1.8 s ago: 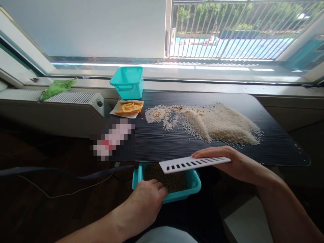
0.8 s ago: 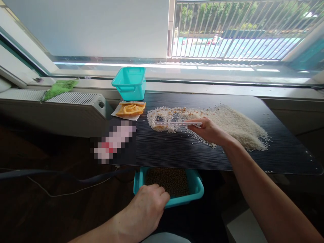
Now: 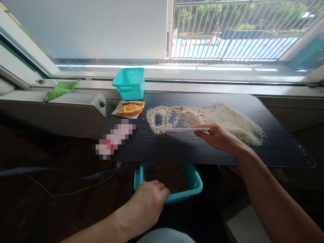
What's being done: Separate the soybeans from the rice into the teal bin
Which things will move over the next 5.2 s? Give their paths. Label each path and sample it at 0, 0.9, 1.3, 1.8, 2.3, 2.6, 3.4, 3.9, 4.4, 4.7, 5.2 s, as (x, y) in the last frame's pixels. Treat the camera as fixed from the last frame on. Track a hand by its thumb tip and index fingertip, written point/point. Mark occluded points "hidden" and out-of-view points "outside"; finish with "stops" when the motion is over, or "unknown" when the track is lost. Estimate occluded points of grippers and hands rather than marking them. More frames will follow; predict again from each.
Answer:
white slotted plastic scraper: (183, 130) (176, 124) (189, 133) (195, 139) (194, 141) (188, 141) (187, 155) (139, 151) (148, 154) (175, 140) (200, 119)
teal bin with soybeans: (169, 182) (168, 181) (168, 181) (168, 181) (168, 181) (168, 181) (160, 182) (133, 182) (147, 181) (166, 183) (169, 181)
left hand: (159, 199)/(164, 204) (159, 198)/(163, 203) (159, 197)/(163, 202) (159, 197)/(163, 202) (160, 197)/(164, 203) (158, 197)/(163, 202) (150, 199)/(154, 205) (126, 197)/(129, 204) (142, 196)/(144, 202) (157, 199)/(160, 206) (161, 195)/(165, 202)
right hand: (193, 132)/(186, 129) (185, 128)/(184, 131) (197, 136)/(191, 133) (203, 142)/(195, 139) (202, 144)/(194, 141) (198, 144)/(190, 142) (197, 158)/(189, 156) (154, 155)/(148, 158) (164, 165)/(152, 156) (190, 155)/(180, 144) (207, 130)/(205, 137)

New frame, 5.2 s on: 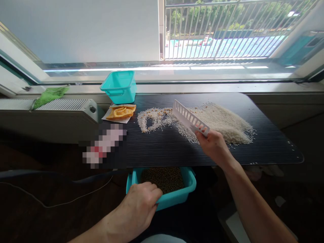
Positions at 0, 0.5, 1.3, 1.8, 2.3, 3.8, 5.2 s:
white slotted plastic scraper: (190, 119) (166, 126) (163, 135) (145, 146) (140, 147) (171, 103) (186, 123)
teal bin with soybeans: (161, 185) (160, 183) (160, 183) (137, 185) (150, 186) (158, 183) (162, 186)
left hand: (152, 200)/(156, 208) (149, 200)/(154, 205) (149, 199)/(154, 205) (129, 200)/(132, 208) (144, 202)/(148, 206) (152, 201)/(158, 205) (153, 204)/(157, 210)
right hand: (197, 131)/(196, 138) (174, 132)/(175, 139) (172, 138)/(173, 144) (157, 147)/(159, 153) (157, 155)/(146, 151) (180, 108)/(178, 114) (193, 132)/(196, 139)

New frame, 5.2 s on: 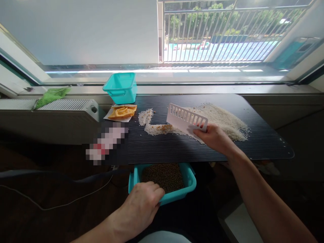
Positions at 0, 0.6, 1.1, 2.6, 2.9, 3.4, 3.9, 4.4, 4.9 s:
white slotted plastic scraper: (186, 122) (185, 126) hidden (196, 134) (190, 128) (188, 131) (193, 137) (192, 133) (187, 133)

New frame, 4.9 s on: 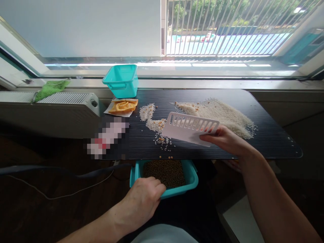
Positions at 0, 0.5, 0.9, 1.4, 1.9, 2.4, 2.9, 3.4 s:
white slotted plastic scraper: (190, 129) (193, 136) (188, 139) (190, 140) (200, 149) (191, 135) (141, 153) (166, 146)
teal bin with soybeans: (164, 178) (164, 177) (164, 177) (165, 178) (165, 178) (158, 179) (130, 183) (156, 182)
left hand: (155, 195)/(159, 200) (156, 194)/(160, 199) (155, 195)/(159, 200) (155, 195)/(159, 200) (156, 194)/(160, 200) (148, 197)/(153, 202) (123, 204)/(126, 210) (148, 200)/(152, 206)
right hand: (200, 137)/(203, 142) (203, 143)/(208, 150) (200, 148)/(202, 151) (200, 146)/(206, 151) (210, 154)/(209, 156) (197, 146)/(203, 154) (154, 156)/(151, 159) (182, 158)/(172, 147)

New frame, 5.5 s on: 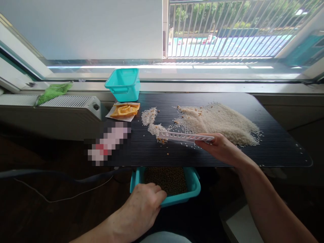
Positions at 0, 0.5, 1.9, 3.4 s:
white slotted plastic scraper: hidden (192, 145) (189, 133) (164, 155)
teal bin with soybeans: (166, 184) (166, 185) (166, 185) (158, 184)
left hand: (155, 201)/(160, 208) (156, 203)/(160, 208) (156, 203)/(160, 209) (147, 202)/(151, 208)

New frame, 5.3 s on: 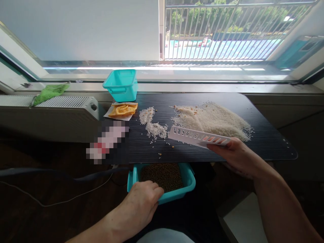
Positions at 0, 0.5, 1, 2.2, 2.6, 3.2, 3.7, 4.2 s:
white slotted plastic scraper: hidden (195, 156) (160, 134) (179, 120) (160, 103) (166, 113) (159, 107) (163, 111)

